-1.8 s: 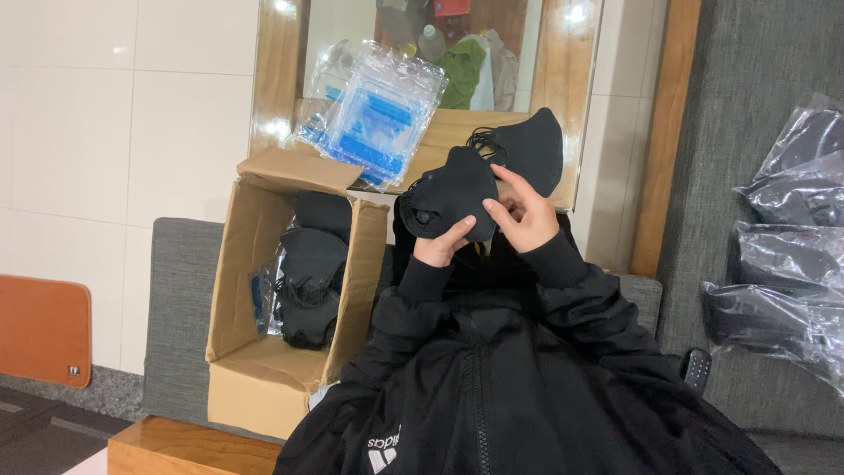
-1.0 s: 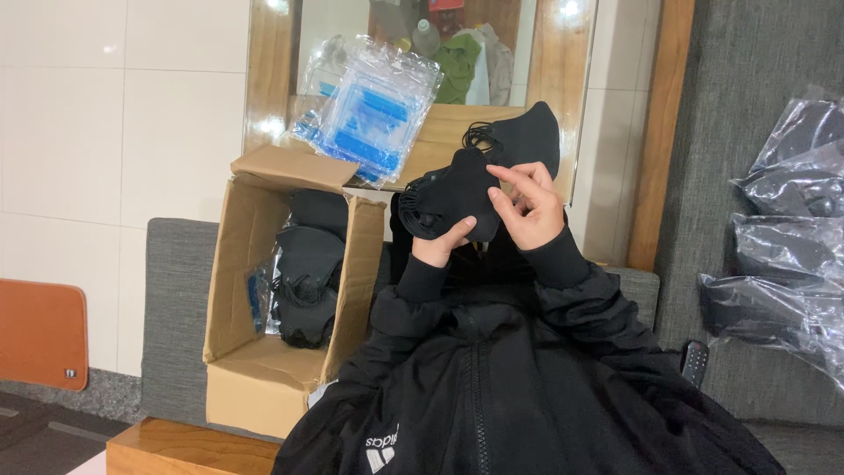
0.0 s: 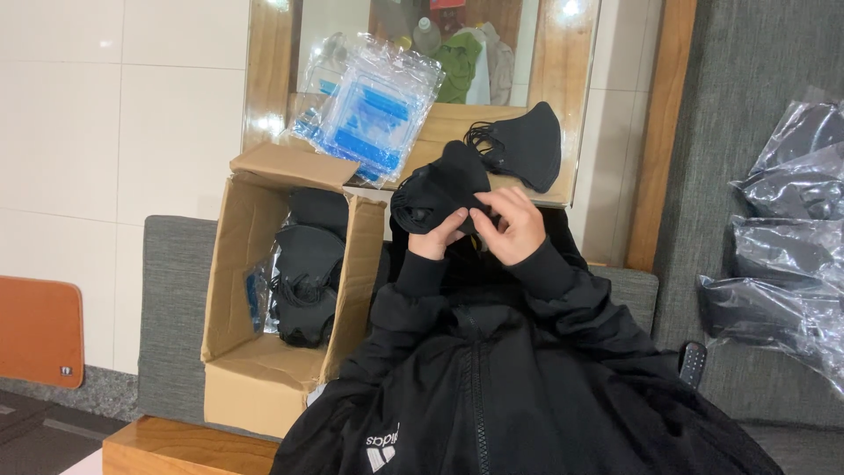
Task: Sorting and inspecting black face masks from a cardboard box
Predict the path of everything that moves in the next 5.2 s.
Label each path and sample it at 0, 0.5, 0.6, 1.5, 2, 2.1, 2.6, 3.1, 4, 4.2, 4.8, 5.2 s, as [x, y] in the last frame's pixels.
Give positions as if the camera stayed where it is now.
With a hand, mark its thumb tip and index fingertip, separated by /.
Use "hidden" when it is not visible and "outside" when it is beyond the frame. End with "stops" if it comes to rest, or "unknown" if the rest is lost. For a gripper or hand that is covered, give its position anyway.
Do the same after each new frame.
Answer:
black face mask: [446, 185] [463, 181] [487, 155] [522, 140] [523, 141] [524, 140] [524, 140] [524, 140] [524, 140] [524, 140] [524, 140] hidden
black face mask: hidden hidden hidden hidden hidden hidden hidden hidden [447, 188] [444, 184] [446, 193] [519, 138]
left hand: [473, 208]/[455, 194] [467, 210]/[452, 196] [459, 208]/[444, 196] [466, 215]/[446, 197] [470, 216]/[452, 197] [471, 215]/[454, 196] [475, 213]/[458, 193] [477, 210]/[456, 189] [474, 204]/[456, 193] [473, 204]/[456, 192] [462, 209]/[450, 197] [451, 203]/[435, 192]
right hand: [473, 207]/[476, 195] [501, 184]/[500, 174] [518, 170]/[516, 163] [549, 158]/[558, 148] [547, 163]/[562, 139] [546, 162]/[557, 140] [521, 167]/[514, 150] [489, 194]/[493, 161] [491, 191]/[490, 166] [481, 198]/[486, 188] [488, 191]/[486, 182] [540, 159]/[541, 157]

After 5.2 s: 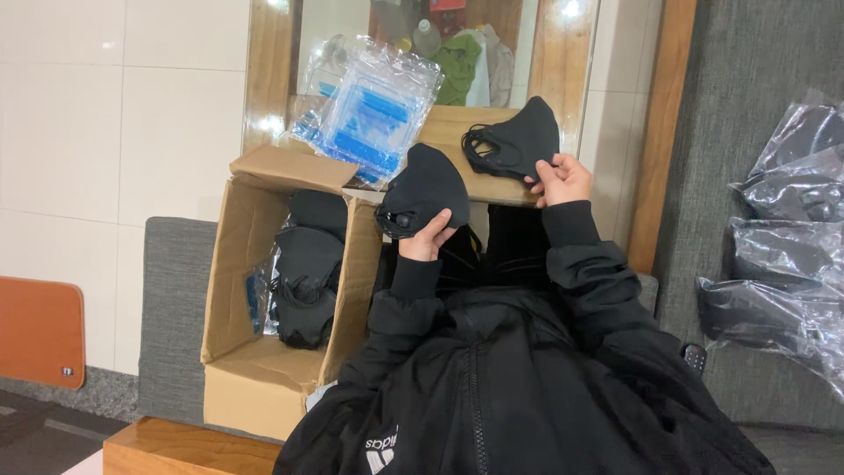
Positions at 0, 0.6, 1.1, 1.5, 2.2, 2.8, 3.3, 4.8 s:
stack of black face masks: [423, 194] [426, 194] [433, 194] [443, 195] [453, 204] [458, 211] [458, 215] [420, 194]
black face mask: hidden hidden hidden hidden hidden hidden [447, 226] [467, 170]
left hand: [450, 206]/[435, 194] [456, 209]/[439, 196] [459, 204]/[449, 198] [475, 217]/[452, 196] [479, 225]/[460, 206] [483, 232]/[467, 212] [484, 233]/[471, 218] [456, 211]/[436, 198]
right hand: [540, 162]/[541, 161] [541, 166]/[565, 149] [527, 169]/[539, 145] [475, 193]/[484, 165] [487, 189]/[493, 155] [486, 184]/[484, 155] [486, 180]/[479, 175] [503, 175]/[506, 163]

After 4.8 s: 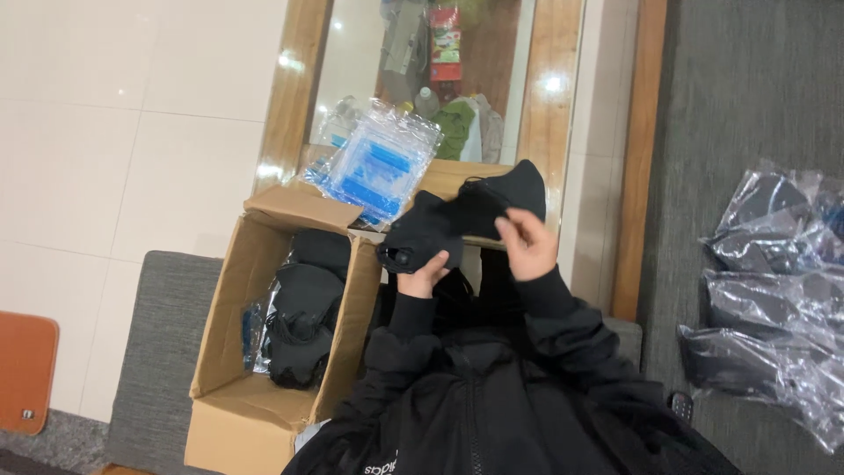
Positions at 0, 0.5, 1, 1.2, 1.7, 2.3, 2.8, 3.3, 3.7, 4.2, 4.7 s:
stack of black face masks: [421, 237] [424, 240] [428, 239] [430, 239] [435, 240] [446, 242] [448, 247] [457, 260] [449, 250] [428, 242] [434, 241]
black face mask: [472, 211] [508, 195] [508, 201] stops
black face mask: hidden hidden hidden hidden hidden hidden hidden [458, 257] [450, 247] [436, 236] [440, 234]
left hand: [454, 254]/[435, 242] [453, 256]/[430, 244] [454, 257]/[434, 243] [454, 257]/[434, 243] [459, 259]/[435, 246] [473, 264]/[446, 244] [471, 262]/[455, 251] [481, 275]/[472, 271] [473, 265]/[460, 255] [459, 251]/[441, 241] [465, 256]/[447, 240]
right hand: [498, 222]/[501, 212] [528, 211]/[535, 200] [532, 211]/[545, 199] [532, 213]/[546, 196] [532, 213]/[542, 196] [477, 236]/[484, 212] [473, 239]/[481, 205] [483, 230]/[479, 227] [473, 242]/[474, 219] [464, 252]/[465, 242] [469, 250]/[468, 241]

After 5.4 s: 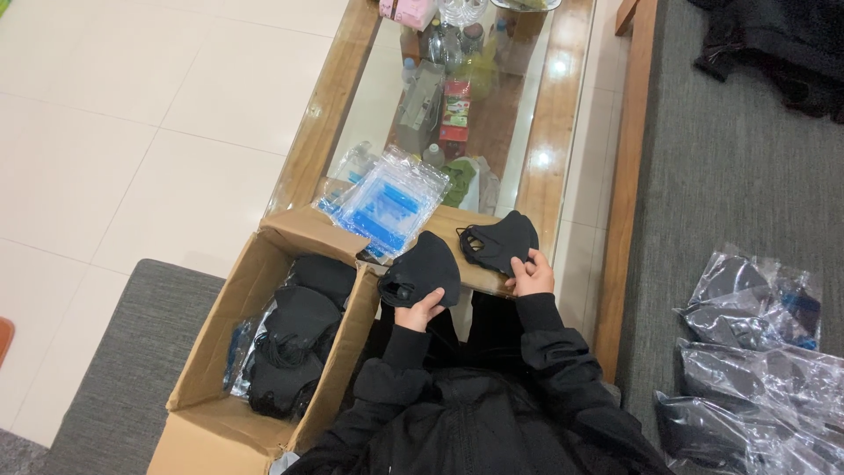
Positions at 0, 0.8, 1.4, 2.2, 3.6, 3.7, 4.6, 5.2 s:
stack of black face masks: [422, 273] [428, 277] [433, 279] [445, 279] [454, 294] [454, 293] [433, 278] [438, 277]
black face mask: hidden hidden hidden hidden [453, 290] [453, 290] [441, 272] [445, 272]
left hand: [445, 289]/[426, 278] [451, 294]/[431, 285] [456, 295]/[436, 285] [467, 300]/[439, 282] [477, 314]/[464, 298] [477, 313]/[464, 297] [462, 297]/[445, 285] [467, 298]/[447, 281]
right hand: [514, 259]/[519, 252] [520, 260]/[533, 248] [524, 262]/[543, 247] [498, 261]/[491, 251] [477, 261]/[476, 258] [477, 261]/[474, 258] [466, 289]/[473, 276] [473, 284]/[470, 280]

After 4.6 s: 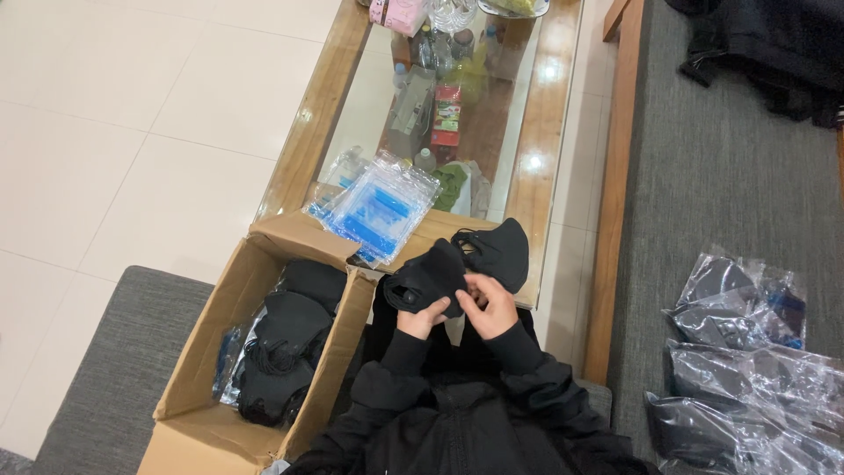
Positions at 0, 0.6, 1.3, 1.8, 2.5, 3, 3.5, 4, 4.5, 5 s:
stack of black face masks: [426, 281] [431, 280] [417, 282] [417, 280] [426, 279] [430, 280] [431, 281] [437, 280] [451, 291] [454, 298]
black face mask: [434, 274] [438, 275] [467, 249] [502, 240] [497, 249] stops
left hand: [455, 300]/[438, 288] [460, 301]/[440, 284] [447, 298]/[425, 285] [443, 300]/[417, 288] [455, 298]/[427, 286] [457, 299]/[430, 288] [458, 301]/[431, 288] [464, 299]/[437, 284] [471, 307]/[448, 293] [477, 312]/[457, 299]
right hand: [459, 292]/[466, 279] [466, 286]/[463, 283] [491, 263]/[493, 257] [515, 260]/[519, 257] [515, 262]/[532, 245] [512, 260]/[531, 247] [519, 256]/[537, 244] [463, 283]/[471, 256] [471, 275]/[478, 247] [478, 270]/[478, 257]

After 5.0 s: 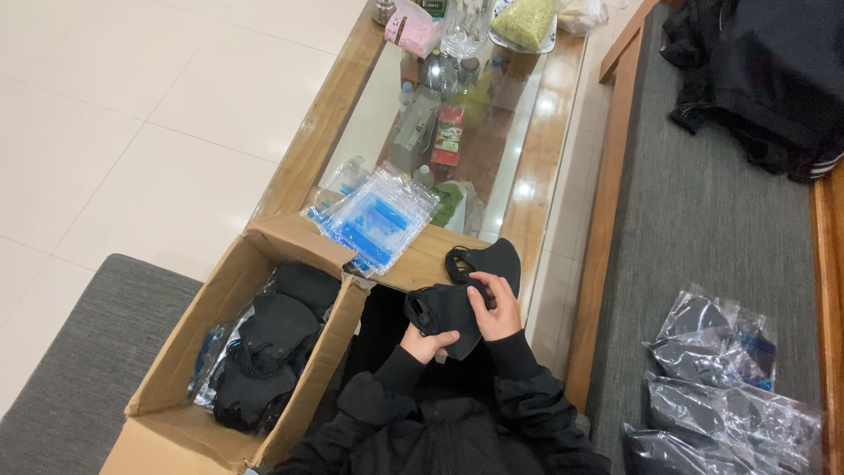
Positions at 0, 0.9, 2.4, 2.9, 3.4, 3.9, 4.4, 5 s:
stack of black face masks: [443, 314] [439, 311] [411, 295] [408, 293] [411, 296] [415, 292] [420, 294] [434, 303]
black face mask: [446, 310] [445, 304] [439, 286] [494, 263] stops
left hand: [465, 330]/[445, 315] [460, 327]/[441, 315] [437, 309]/[420, 298] [428, 310]/[409, 298] [433, 309]/[414, 298] [440, 308]/[416, 298] [443, 311]/[421, 298] [449, 317]/[434, 303]
right hand: [470, 287]/[471, 275] [467, 294]/[469, 282] [473, 291]/[474, 289] [506, 279]/[508, 277] [506, 279]/[520, 266] [506, 282]/[522, 267] [482, 283]/[491, 268] [461, 295]/[472, 270]

